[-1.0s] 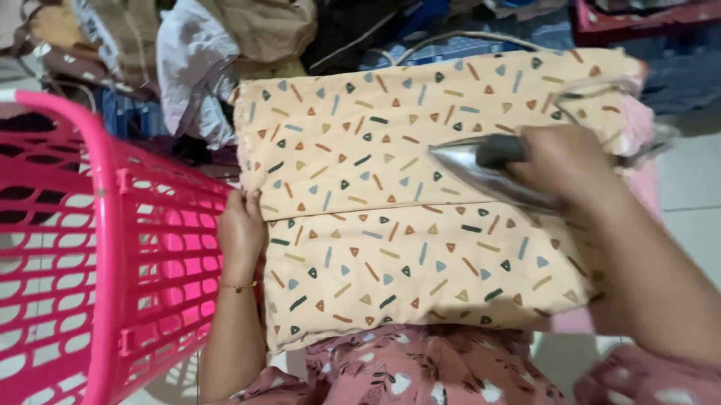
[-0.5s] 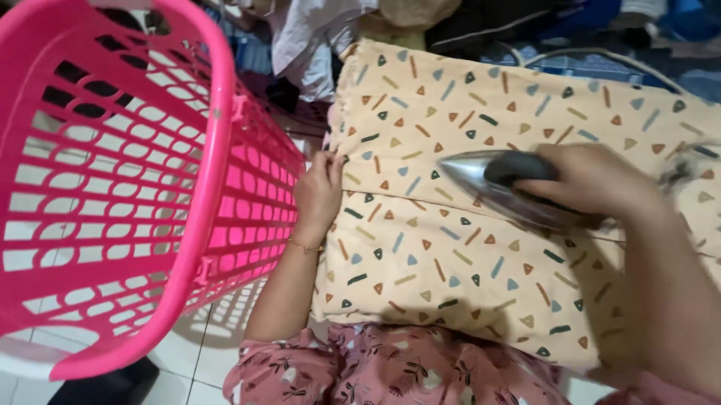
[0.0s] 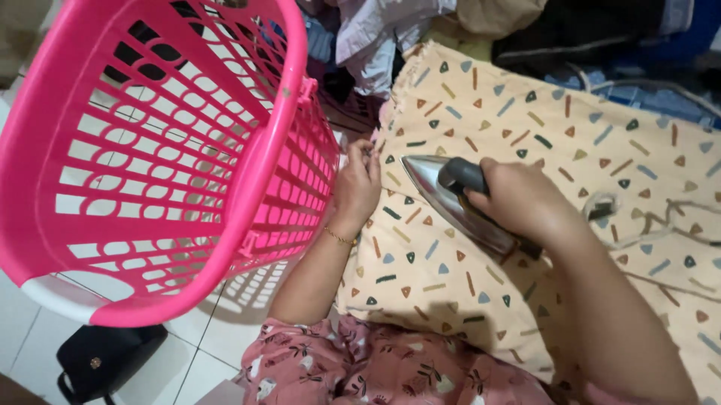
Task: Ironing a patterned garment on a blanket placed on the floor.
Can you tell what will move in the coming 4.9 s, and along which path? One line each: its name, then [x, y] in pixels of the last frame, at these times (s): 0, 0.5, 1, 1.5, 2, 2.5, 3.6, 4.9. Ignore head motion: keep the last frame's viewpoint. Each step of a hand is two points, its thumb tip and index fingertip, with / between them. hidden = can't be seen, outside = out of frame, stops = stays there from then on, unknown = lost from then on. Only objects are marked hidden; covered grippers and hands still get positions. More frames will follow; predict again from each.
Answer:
steel clothes iron with dark handle: [464, 200] [422, 172] [403, 155] [533, 201] [455, 103] [559, 160] [571, 179] outside
cream patterned garment: [518, 231] [513, 224] [536, 223] [536, 223] [536, 223] [536, 223] [536, 223] [552, 225]
left hand: [375, 154]/[367, 145] [371, 153]/[363, 143] [361, 127]/[357, 117] [442, 135]/[417, 98] [439, 134]/[415, 100] [442, 135]/[418, 100] [439, 131]/[424, 95] [524, 294]/[532, 277]
right hand: [470, 192]/[484, 178] [433, 162]/[451, 148] [409, 145]/[427, 131] [544, 185]/[572, 176] [462, 88]/[485, 76] [568, 148]/[597, 134] [589, 181]/[597, 161] outside

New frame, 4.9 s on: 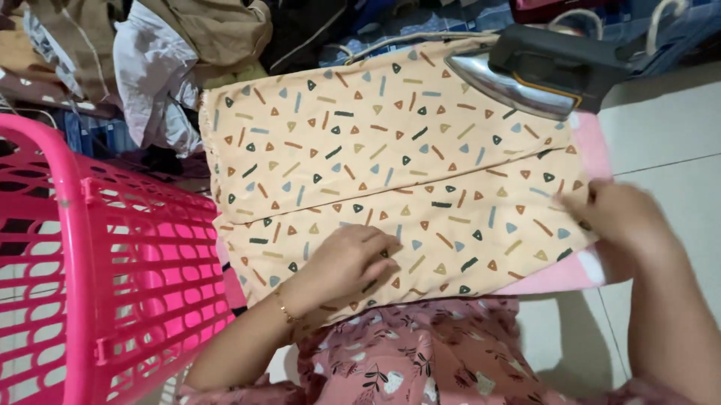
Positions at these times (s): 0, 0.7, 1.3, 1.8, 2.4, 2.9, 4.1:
steel clothes iron with dark handle: [535, 73] [535, 73] [521, 80] [556, 138] [542, 119] [533, 138] [489, 145]
cream patterned garment: [400, 186] [386, 159] [382, 153] [385, 153] [385, 157] [390, 150] [376, 149]
left hand: [392, 265]/[392, 246] [310, 254]/[306, 233] [279, 238]/[231, 198] [235, 226]/[227, 210] [214, 207]/[207, 202] [218, 189]/[210, 193] [181, 181]/[174, 179]
right hand: [562, 197]/[584, 203] [627, 143]/[629, 139] [543, 73]/[535, 36] [613, 121]/[604, 104] [569, 108]/[583, 93] [552, 128]/[555, 106] [508, 139]/[498, 104]

